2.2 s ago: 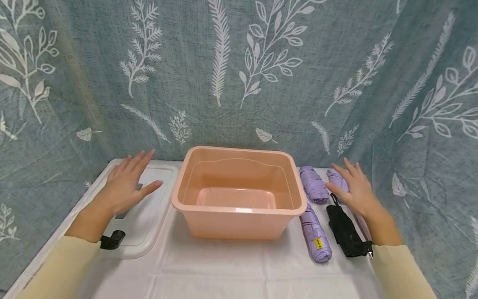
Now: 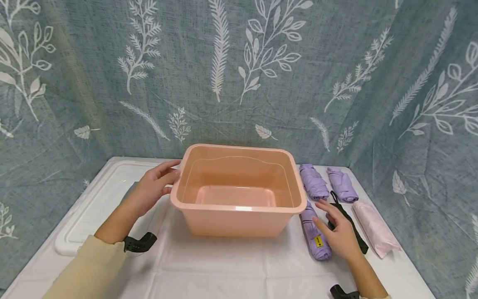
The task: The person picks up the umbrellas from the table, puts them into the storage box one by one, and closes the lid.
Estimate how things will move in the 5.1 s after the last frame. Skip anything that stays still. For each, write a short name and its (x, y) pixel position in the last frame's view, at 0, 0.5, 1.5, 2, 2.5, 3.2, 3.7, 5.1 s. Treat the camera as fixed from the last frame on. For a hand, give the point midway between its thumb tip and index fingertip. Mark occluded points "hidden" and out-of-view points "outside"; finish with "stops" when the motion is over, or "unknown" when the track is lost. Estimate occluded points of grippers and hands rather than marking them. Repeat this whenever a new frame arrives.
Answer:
right hand: (302, 208) (300, 213) (297, 216) (296, 216) (296, 215) (295, 215) (296, 215) (296, 219)

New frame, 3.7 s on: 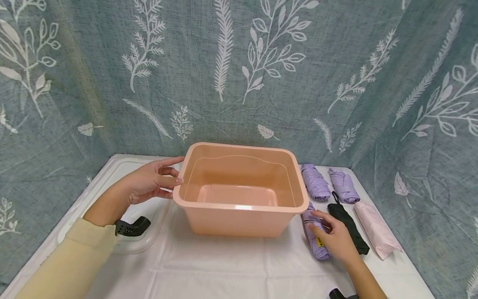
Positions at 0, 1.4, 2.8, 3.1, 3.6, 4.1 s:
purple folded umbrella with yellow label: (315, 232) (315, 232) (315, 232) (315, 229) (315, 225) (318, 218)

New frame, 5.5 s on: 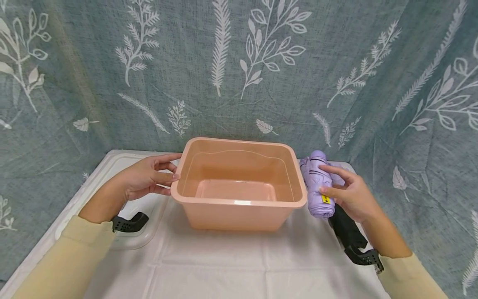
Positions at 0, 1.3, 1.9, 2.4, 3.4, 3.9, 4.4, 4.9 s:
purple folded umbrella with yellow label: (320, 186) (270, 161) (246, 156) (232, 161) (215, 182) (217, 190) (215, 190) (210, 189)
right hand: (307, 176) (258, 155) (234, 149) (219, 155) (200, 181) (205, 192) stops

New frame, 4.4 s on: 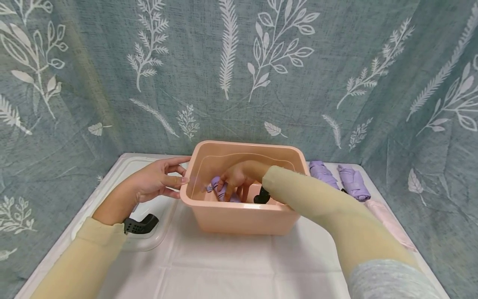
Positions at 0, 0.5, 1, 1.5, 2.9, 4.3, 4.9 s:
purple folded umbrella with yellow label: (223, 193) (219, 192) (212, 192) (209, 194) (219, 192) stops
right hand: (213, 196) (211, 194) (207, 193) (203, 192) (224, 167) (295, 155) (326, 170)

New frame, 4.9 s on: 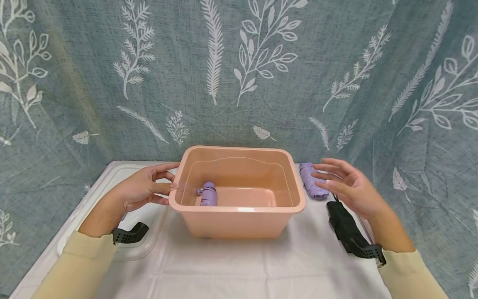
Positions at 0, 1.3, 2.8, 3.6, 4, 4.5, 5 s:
black folded umbrella: (346, 227) (346, 227) (346, 227) (339, 228) (337, 226) (334, 224) (329, 220)
right hand: (313, 171) (333, 205) (326, 217) (319, 219) (320, 224) (318, 222) (317, 214)

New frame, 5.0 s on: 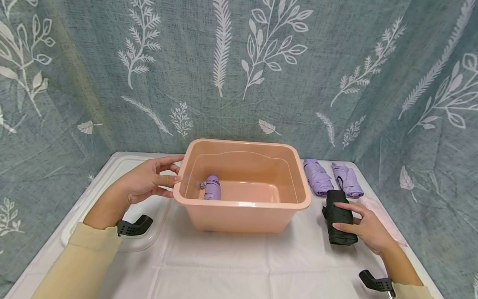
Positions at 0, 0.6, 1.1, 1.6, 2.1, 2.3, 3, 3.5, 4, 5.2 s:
black folded umbrella: (341, 218) (337, 211) (334, 204) (334, 196) (330, 187) (326, 183) (310, 172) (299, 163) (288, 153) (255, 163)
right hand: (322, 211) (321, 205) (319, 199) (319, 189) (315, 180) (311, 176) (295, 166) (284, 157) (275, 148) (237, 156)

